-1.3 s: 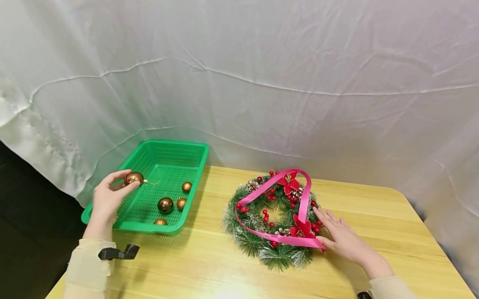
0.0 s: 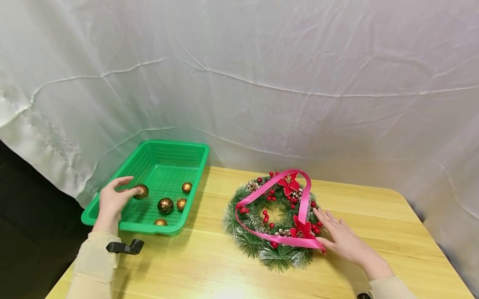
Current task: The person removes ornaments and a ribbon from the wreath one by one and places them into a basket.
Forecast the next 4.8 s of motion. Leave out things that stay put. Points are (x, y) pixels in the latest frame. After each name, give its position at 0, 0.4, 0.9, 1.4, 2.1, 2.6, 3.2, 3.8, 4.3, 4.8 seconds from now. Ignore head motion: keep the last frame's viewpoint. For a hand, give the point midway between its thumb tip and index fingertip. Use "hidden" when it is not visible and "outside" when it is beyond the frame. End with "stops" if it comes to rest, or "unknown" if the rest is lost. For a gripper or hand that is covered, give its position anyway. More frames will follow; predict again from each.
shiny bronze ball ornament: (141, 191) (144, 186) (159, 171) stops
left hand: (139, 182) (140, 177) (182, 176) (236, 204) (246, 214) (246, 213) (242, 203) (238, 200) (244, 196) (251, 196)

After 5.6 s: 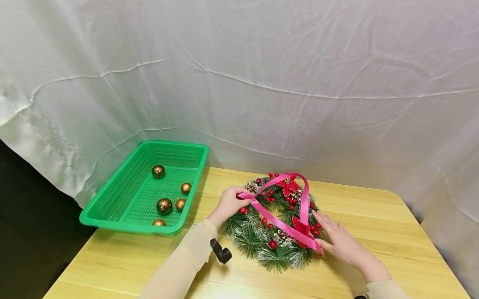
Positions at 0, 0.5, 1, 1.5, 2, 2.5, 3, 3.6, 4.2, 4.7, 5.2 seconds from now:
pink satin ribbon: (254, 199) (256, 188) (252, 174) (213, 156) (173, 153) (136, 156) (122, 160) (111, 170) (148, 178) (152, 193) (171, 204)
left hand: (253, 198) (251, 190) (238, 171) (203, 156) (159, 151) (119, 156) (107, 160) (85, 166) (139, 172) (153, 181) (163, 188)

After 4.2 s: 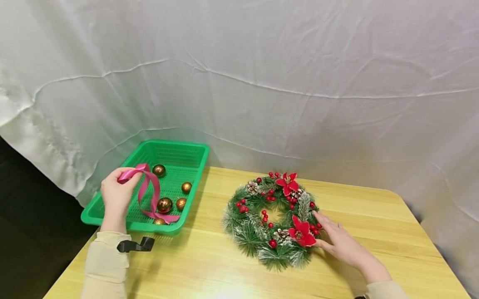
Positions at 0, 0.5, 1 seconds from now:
pink satin ribbon: (148, 177) (152, 192) (172, 204)
left hand: (139, 171) (153, 181) (164, 187)

